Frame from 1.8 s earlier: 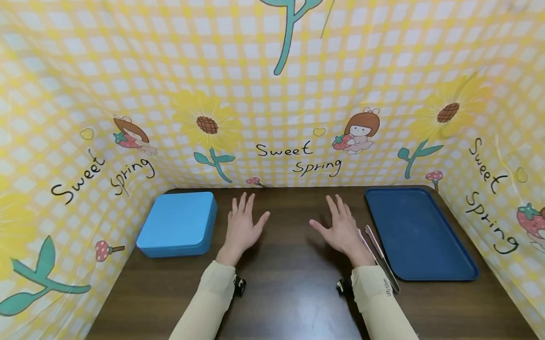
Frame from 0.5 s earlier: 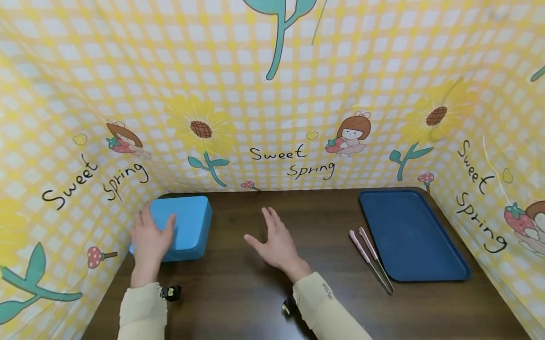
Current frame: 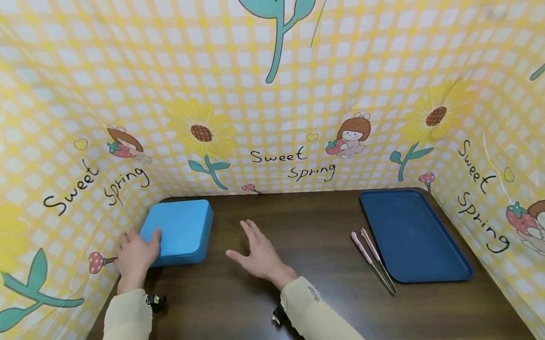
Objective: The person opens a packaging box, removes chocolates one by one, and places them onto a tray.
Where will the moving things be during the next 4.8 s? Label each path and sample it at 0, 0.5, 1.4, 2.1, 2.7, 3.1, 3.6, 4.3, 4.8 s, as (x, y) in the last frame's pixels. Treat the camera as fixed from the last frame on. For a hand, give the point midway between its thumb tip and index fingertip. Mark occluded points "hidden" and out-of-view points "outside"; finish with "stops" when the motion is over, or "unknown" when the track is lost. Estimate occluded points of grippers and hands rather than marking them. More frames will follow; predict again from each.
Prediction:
light blue square lid: (174, 228) (174, 227) (200, 232) (234, 232) (263, 231) (280, 231) (291, 231) stops
blue chocolate box with compartments: (172, 260) (172, 260) (199, 266) (234, 267) (265, 267) (280, 267) (293, 267) stops
left hand: (139, 227) (140, 231) (165, 236) (199, 237) (226, 239) (242, 239) (253, 238) stops
right hand: (227, 233) (228, 231) (231, 232) (253, 233) (284, 231) (300, 232) (311, 232) (313, 227) (314, 227)

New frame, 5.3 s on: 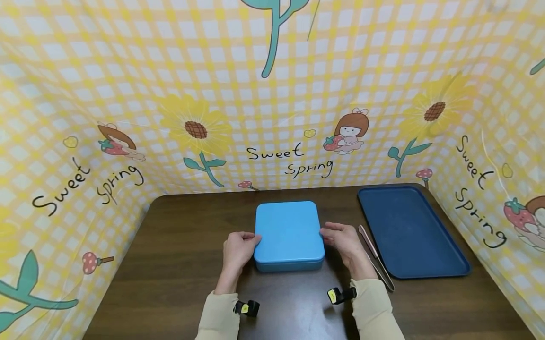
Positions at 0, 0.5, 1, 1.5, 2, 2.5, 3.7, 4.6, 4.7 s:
light blue square lid: (288, 230) (288, 229) (288, 230) (288, 230) (288, 230) (289, 229) (288, 221) (287, 215) (287, 215)
left hand: (250, 234) (250, 235) (250, 235) (250, 235) (250, 234) (249, 233) (245, 225) (242, 210) (242, 209)
right hand: (313, 226) (313, 226) (309, 222) (309, 223) (309, 223) (309, 223) (309, 215) (313, 209) (312, 209)

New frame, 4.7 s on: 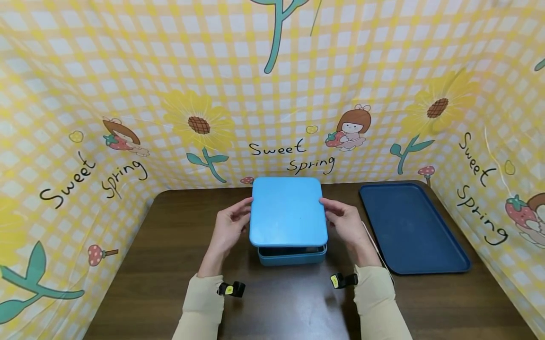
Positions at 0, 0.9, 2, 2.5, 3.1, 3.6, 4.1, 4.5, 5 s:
light blue square lid: (289, 211) (290, 207) (289, 195) (288, 197) (287, 200) (287, 204) (288, 209) (283, 211) (264, 213)
left hand: (245, 205) (246, 204) (246, 202) (244, 201) (244, 201) (243, 204) (245, 208) (241, 209) (221, 213)
right hand: (314, 205) (315, 199) (317, 193) (315, 195) (314, 197) (312, 200) (312, 204) (307, 207) (287, 208)

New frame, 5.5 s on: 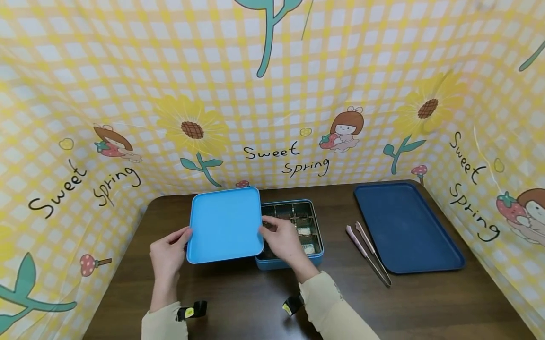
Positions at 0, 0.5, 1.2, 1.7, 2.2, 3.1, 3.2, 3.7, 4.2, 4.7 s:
light blue square lid: (226, 225) (201, 235) (200, 243) (202, 247) stops
left hand: (183, 226) (159, 239) (160, 245) (163, 247) (164, 248) (170, 239) (173, 235) (198, 213) (232, 214) (242, 217)
right hand: (250, 220) (224, 233) (219, 245) (220, 248) (220, 249) (220, 247) (221, 242) (245, 217) (296, 202) (333, 206)

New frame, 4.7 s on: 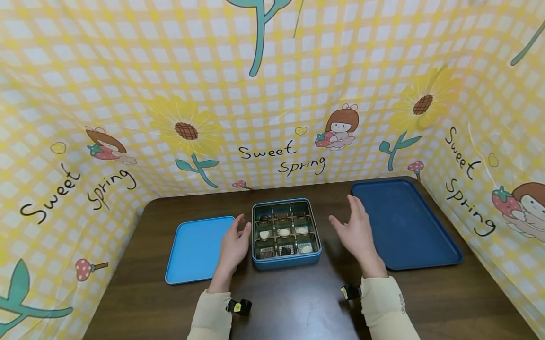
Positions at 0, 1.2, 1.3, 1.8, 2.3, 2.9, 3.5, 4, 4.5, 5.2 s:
pink-tipped metal tongs: hidden (361, 242) (361, 243) (361, 245) (357, 245) (353, 231) (336, 207) (303, 195) (286, 202) (275, 211)
left hand: (239, 218) (245, 226) stops
right hand: (330, 204) (349, 235) (350, 235) (348, 240) (344, 240) (341, 222) (320, 204) (289, 195) (273, 206) (266, 211)

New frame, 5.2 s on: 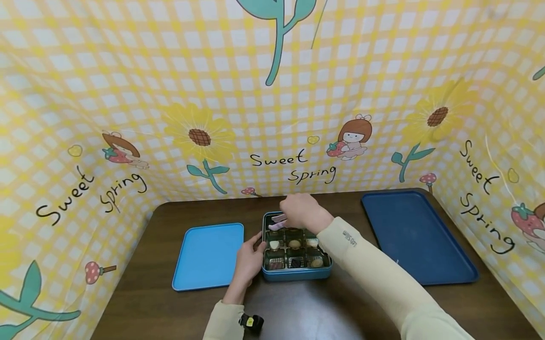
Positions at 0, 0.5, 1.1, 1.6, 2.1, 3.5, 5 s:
pink-tipped metal tongs: (285, 219) (279, 224) hidden hidden hidden (293, 206) (385, 193)
right hand: (276, 219) (269, 220) (265, 222) (265, 222) (267, 225) (288, 206) (372, 197)

